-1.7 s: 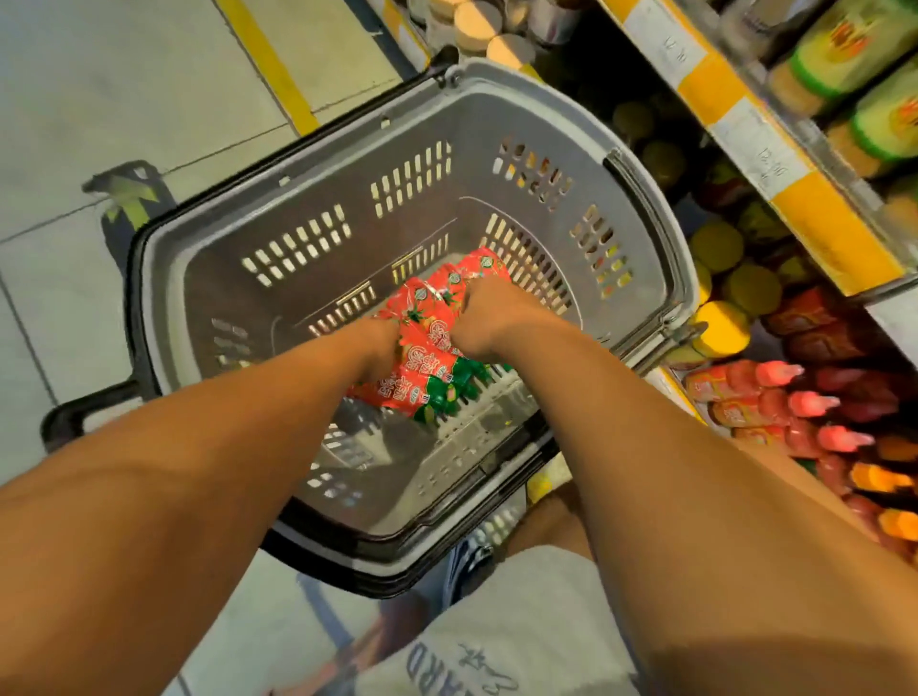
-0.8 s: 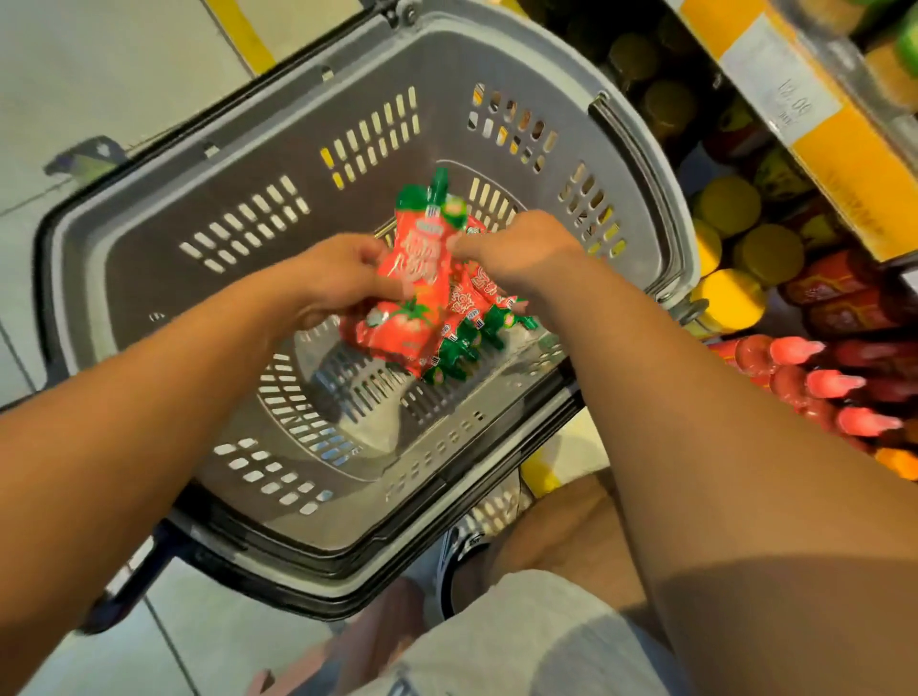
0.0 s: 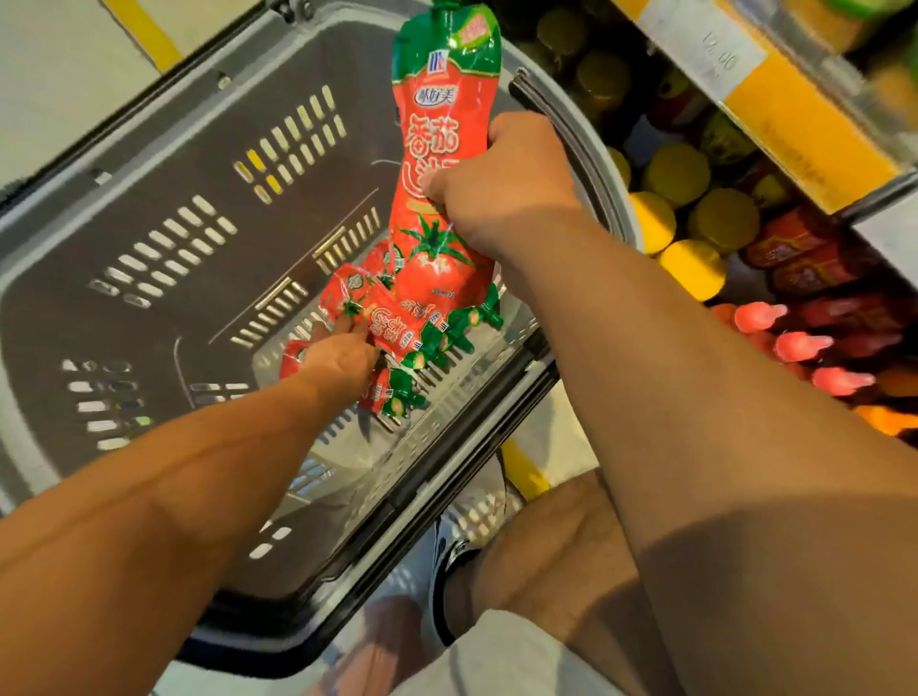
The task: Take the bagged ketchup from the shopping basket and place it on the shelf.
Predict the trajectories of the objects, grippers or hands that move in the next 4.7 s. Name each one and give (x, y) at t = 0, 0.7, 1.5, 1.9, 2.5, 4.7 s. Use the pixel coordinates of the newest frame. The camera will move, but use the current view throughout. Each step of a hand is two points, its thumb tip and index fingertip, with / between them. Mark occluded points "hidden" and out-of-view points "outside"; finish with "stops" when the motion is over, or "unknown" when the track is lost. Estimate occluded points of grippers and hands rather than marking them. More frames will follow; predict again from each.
red ketchup pouch with green cap: (442, 165) outside outside outside outside outside
red ketchup pouch with green cap: (359, 380) (302, 194) outside outside outside outside
left hand: (363, 389)/(376, 364) (314, 188)/(303, 155) outside outside outside outside
right hand: (419, 174)/(441, 166) (536, 7)/(564, 2) outside outside outside outside

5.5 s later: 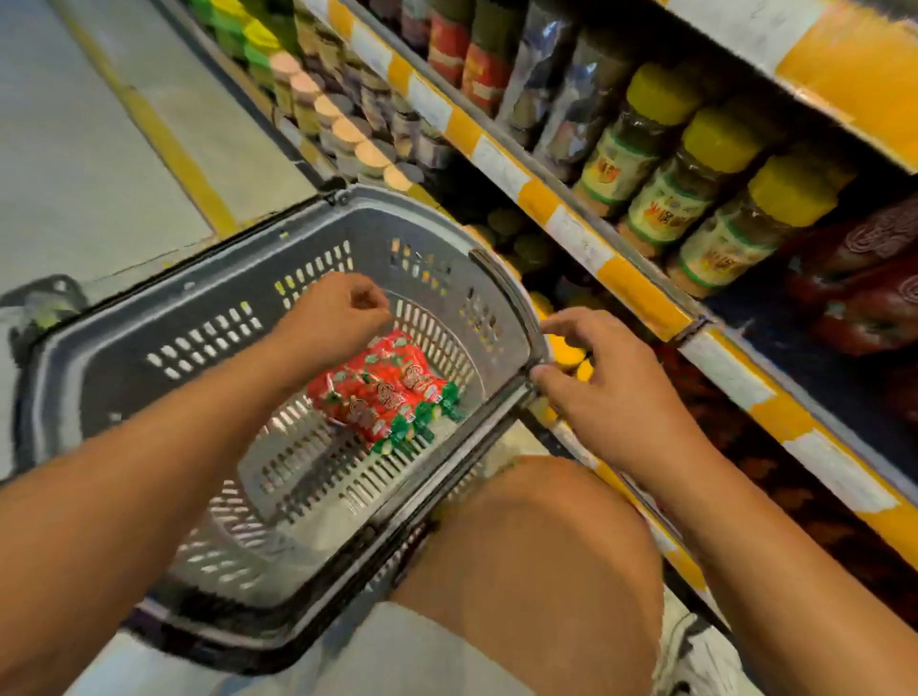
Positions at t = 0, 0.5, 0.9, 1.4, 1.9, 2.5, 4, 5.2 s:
red ketchup pouch with green cap: (384, 395) (384, 395) (378, 403) (386, 348) (432, 299) (453, 277) outside outside
red ketchup pouch with green cap: (356, 410) (356, 410) (356, 410) (356, 410) (356, 410) (391, 399) (803, 407) (885, 274)
left hand: (383, 321)/(386, 323) (356, 406)/(359, 401) (373, 407)/(379, 395) (380, 364)/(366, 352) (380, 386)/(395, 381) (374, 413)/(403, 391) (694, 338)/(686, 327) (809, 291)/(823, 247)
right hand: (531, 365)/(536, 326) (365, 386)/(372, 387) (424, 407)/(429, 397) (403, 369)/(428, 360) (418, 347)/(429, 334) (432, 324)/(448, 310) (840, 521)/(879, 480) (913, 348)/outside

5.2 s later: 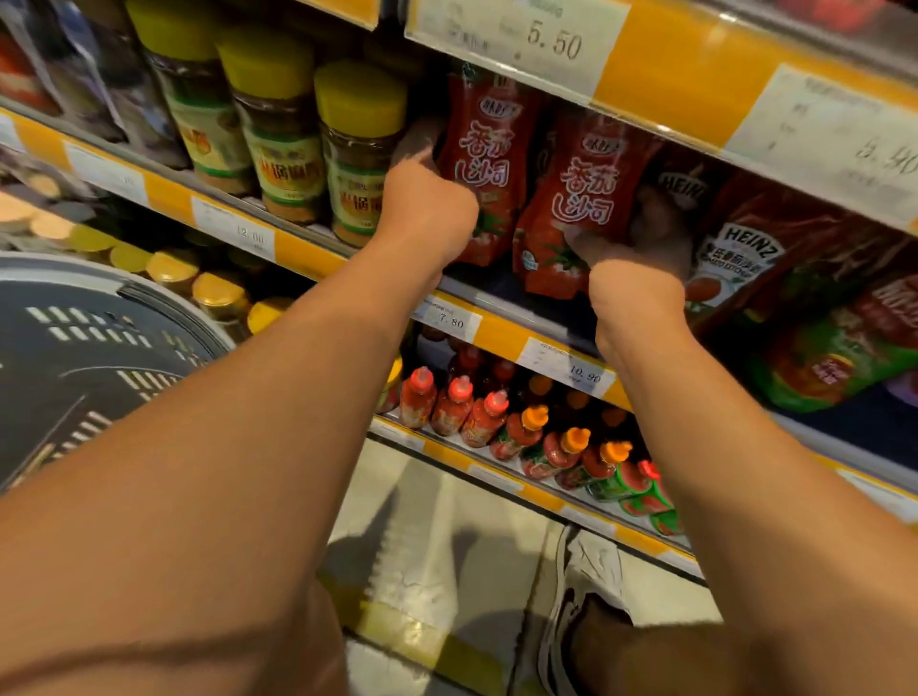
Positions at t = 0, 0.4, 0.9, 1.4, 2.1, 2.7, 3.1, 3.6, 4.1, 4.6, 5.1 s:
red ketchup pouch with green cap: (581, 201) (584, 203) (582, 204) (557, 180) (560, 189) stops
red ketchup pouch with green cap: (485, 161) (489, 152) (484, 154) (479, 134) (479, 145) (479, 145) (479, 145) (479, 145) (479, 145) (479, 145) hidden
red ketchup pouch with green cap: (157, 445) (157, 445) (157, 445) (157, 445) (157, 445) (157, 445) (153, 446) (115, 466) outside (459, 307) (511, 180)
left hand: (457, 203)/(452, 152) (468, 224)/(459, 184) (505, 258)/(469, 244) (486, 231)/(480, 211) (50, 272)/(69, 262) (127, 451)/(133, 467) (175, 470)/(187, 426) (122, 482)/(107, 479) outside (471, 299)/(458, 286) (519, 174)/(500, 145)
right hand: (561, 226)/(604, 187) (595, 286)/(603, 245) (561, 282)/(603, 270) (528, 241)/(567, 253) (466, 289)/(473, 268) (169, 414)/(209, 334) (151, 404)/(185, 334) (173, 411)/(196, 335) (240, 438)/(249, 358) (536, 417)/(581, 317) (549, 418)/(571, 328)

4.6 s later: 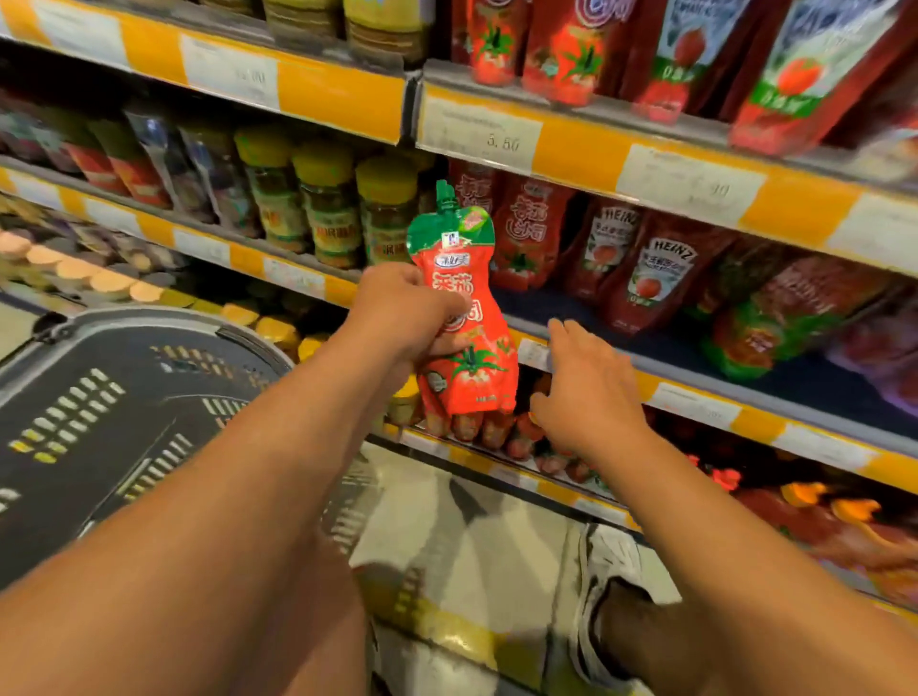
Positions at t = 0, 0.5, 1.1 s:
red ketchup pouch with green cap: (462, 309) (493, 224) (479, 222)
left hand: (470, 304)/(461, 297) (498, 219)/(483, 201) (455, 260)/(448, 235)

